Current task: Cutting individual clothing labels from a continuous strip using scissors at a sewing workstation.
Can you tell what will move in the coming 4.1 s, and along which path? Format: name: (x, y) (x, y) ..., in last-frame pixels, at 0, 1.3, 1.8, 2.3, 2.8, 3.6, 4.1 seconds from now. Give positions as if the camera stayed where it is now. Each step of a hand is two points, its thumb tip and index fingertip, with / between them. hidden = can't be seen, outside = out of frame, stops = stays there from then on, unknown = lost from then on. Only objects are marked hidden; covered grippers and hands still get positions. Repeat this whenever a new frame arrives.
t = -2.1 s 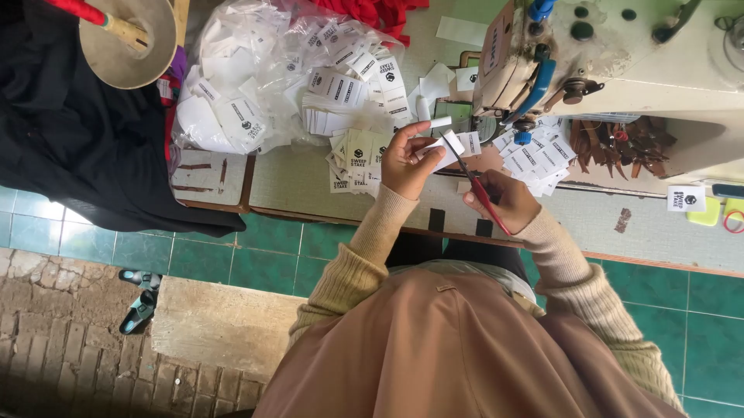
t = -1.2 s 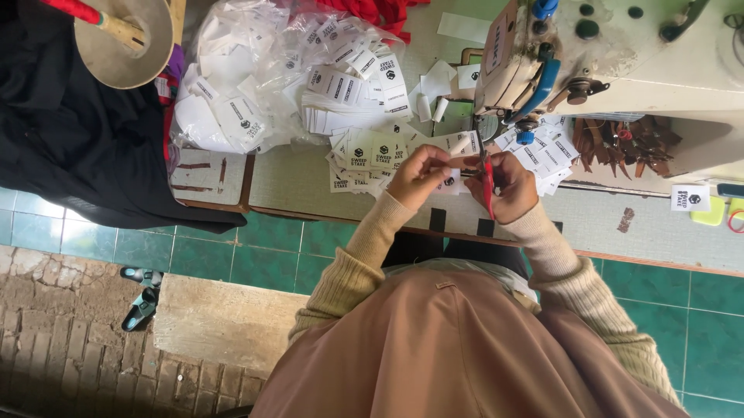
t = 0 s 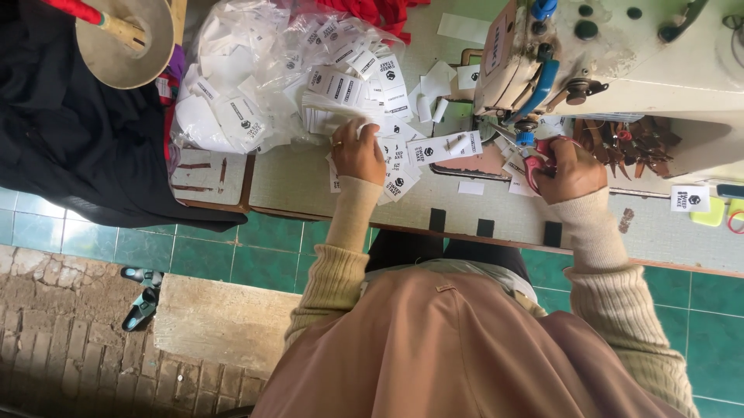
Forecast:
red-handled scissors: (525, 152) (503, 173) (503, 171) (496, 173) (494, 170) (499, 180) (511, 187)
left hand: (373, 138)/(375, 130) (445, 157)/(446, 145) (445, 153)/(446, 143) (445, 151)/(449, 126) (438, 153)/(448, 143) (434, 134)/(415, 114) (440, 161)/(446, 136)
right hand: (537, 170)/(551, 151) (518, 197)/(531, 186) (519, 197)/(532, 181) (511, 193)/(521, 183) (511, 192)/(521, 182) (497, 201)/(512, 184) (506, 208)/(519, 190)

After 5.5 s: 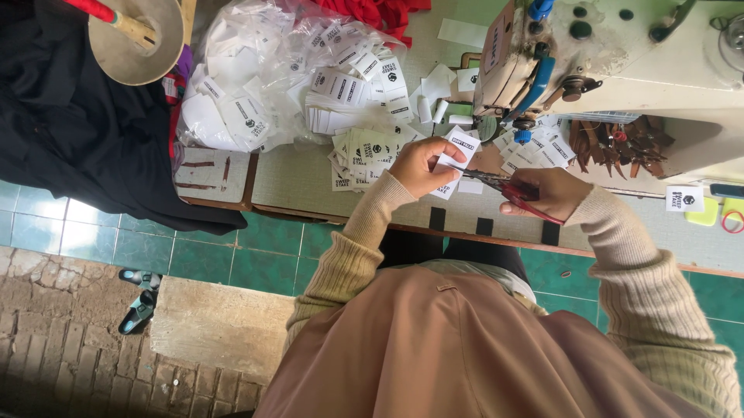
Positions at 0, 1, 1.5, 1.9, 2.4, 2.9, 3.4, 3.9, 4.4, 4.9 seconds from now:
red-handled scissors: (506, 187) (497, 190) (509, 188) (494, 169) (527, 159) (534, 154) (511, 176) (512, 182) (519, 188) (517, 189)
white printed label: (453, 161) (459, 165) (427, 150) (457, 185) (394, 144) hidden hidden hidden hidden hidden
white printed label: (464, 141) (464, 141) (464, 141) (464, 141) (464, 141) (464, 141) (462, 144) (464, 146) (477, 167) (480, 173)
left hand: (456, 174)/(462, 162) (461, 182)/(468, 171) (426, 162)/(435, 148) (454, 192)/(466, 186) (388, 153)/(403, 139) (420, 143)/(414, 140) (439, 155)/(439, 142) (441, 155)/(447, 143) (460, 174)/(470, 158) (460, 172)/(471, 163)
right hand: (500, 207)/(507, 192) (493, 208)/(502, 195) (504, 206)/(516, 195) (478, 186)/(488, 167) (527, 166)/(535, 149) (545, 159)/(556, 150) (525, 197)/(538, 184) (510, 196)/(523, 182) (520, 214)/(526, 196) (519, 217)/(536, 201)

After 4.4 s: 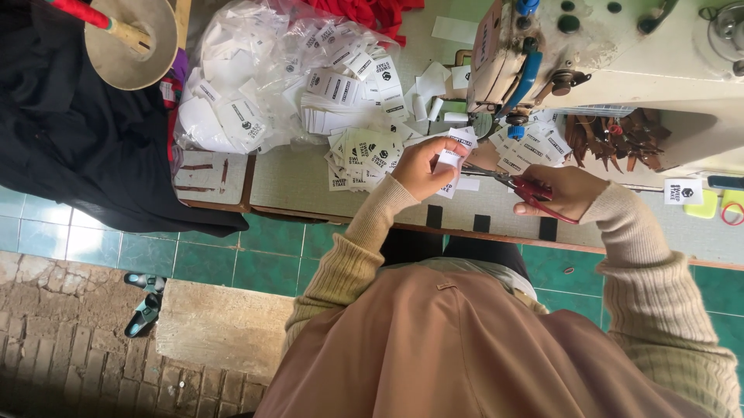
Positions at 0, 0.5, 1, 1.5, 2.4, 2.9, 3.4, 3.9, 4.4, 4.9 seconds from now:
red-handled scissors: (515, 185) (513, 186) (508, 185) (504, 184) (496, 188) (510, 184) (487, 174) (523, 159) (531, 152) (504, 171)
white printed label: (452, 161) (456, 165) (455, 168) (456, 166) (457, 173) (441, 163) (459, 198) (416, 167) (373, 133) hidden
left hand: (455, 171)/(464, 155) (455, 169)/(465, 160) (459, 178)/(466, 163) (461, 178)/(466, 163) (461, 186)/(470, 167) (443, 175)/(452, 156) (460, 207)/(472, 197) (414, 167)/(427, 160) (375, 143)/(380, 132) (419, 158)/(420, 137)
right hand: (516, 211)/(523, 193) (515, 213)/(533, 197) (512, 214)/(526, 197) (508, 212)/(523, 198) (498, 213)/(504, 194) (513, 210)/(521, 193) (478, 190)/(486, 175) (529, 171)/(534, 150) (541, 153)/(555, 146) (518, 193)/(529, 181)

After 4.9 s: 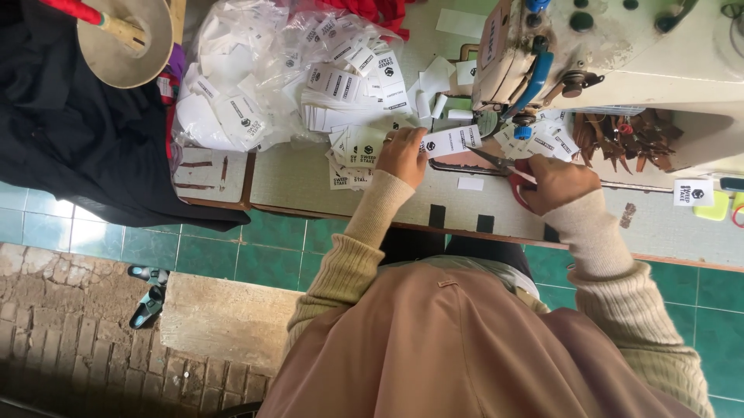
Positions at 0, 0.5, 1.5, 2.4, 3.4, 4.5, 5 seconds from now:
red-handled scissors: (510, 170) (500, 171) (499, 173) (499, 171) (493, 174) (507, 177) (509, 174)
white printed label: (448, 142) (450, 138) (455, 140) (453, 138) (431, 135) (444, 153) (442, 158)
left hand: (423, 154)/(424, 133) (424, 154)/(424, 130) (425, 157)/(428, 129) (425, 155)/(430, 125) (427, 140)/(439, 124) (450, 151)/(457, 134) (449, 160)/(457, 138)
right hand: (525, 192)/(537, 180) (515, 197)/(527, 181) (515, 195)/(524, 182) (514, 195)/(524, 181) (493, 192)/(510, 182) (501, 198)/(515, 182) (503, 199)/(515, 177)

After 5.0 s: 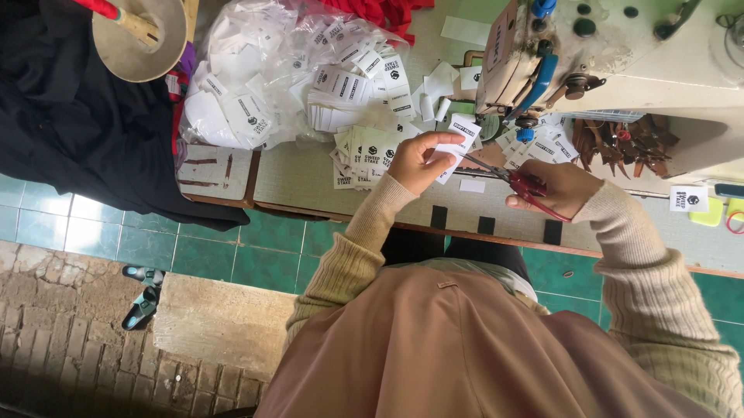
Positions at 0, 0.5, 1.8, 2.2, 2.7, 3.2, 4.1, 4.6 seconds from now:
red-handled scissors: (510, 178) (504, 180) (502, 182) (500, 182) (498, 182) (499, 181) (509, 177) (497, 168)
white printed label: (455, 147) (459, 153) (458, 155) (461, 155) (461, 156) (461, 157) (448, 163) (469, 189)
left hand: (453, 161)/(461, 140) (458, 167)/(467, 143) (461, 170)/(468, 145) (462, 172)/(470, 148) (462, 173)/(470, 148) (462, 171)/(470, 149) (448, 177)/(458, 159) (469, 199)/(482, 184)
right hand: (505, 202)/(516, 181) (498, 202)/(506, 184) (499, 206)/(508, 189) (498, 205)/(508, 190) (493, 203)/(503, 190) (491, 203)/(502, 191) (502, 196)/(516, 180) (489, 183)/(501, 166)

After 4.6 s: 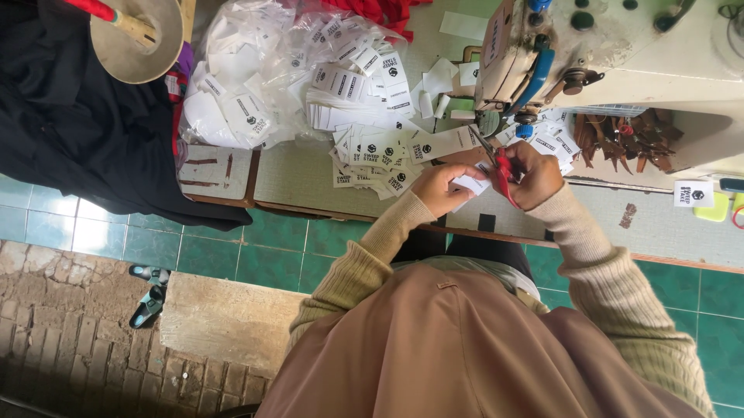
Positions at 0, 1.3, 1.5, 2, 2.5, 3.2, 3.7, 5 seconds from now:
red-handled scissors: (498, 164) (519, 170) (517, 169) (514, 167) (497, 168) (470, 162) (489, 154) (492, 159)
white printed label: (444, 143) (457, 139) (458, 140) (455, 140) (453, 143) (444, 155) (455, 160) (457, 165)
left hand: (469, 195)/(482, 181) (447, 154)/(447, 146) (446, 158)/(450, 143) (443, 151)/(447, 121) (443, 148)/(445, 139) (454, 145)/(439, 139) (460, 162)/(455, 132) (464, 166)/(462, 142)
right hand: (489, 179)/(501, 162) (526, 175)/(554, 181) (527, 193)/(544, 179) (522, 186)/(537, 173) (508, 180)/(521, 173) (463, 168)/(479, 155) (467, 165)/(482, 152) (474, 167)/(486, 156)

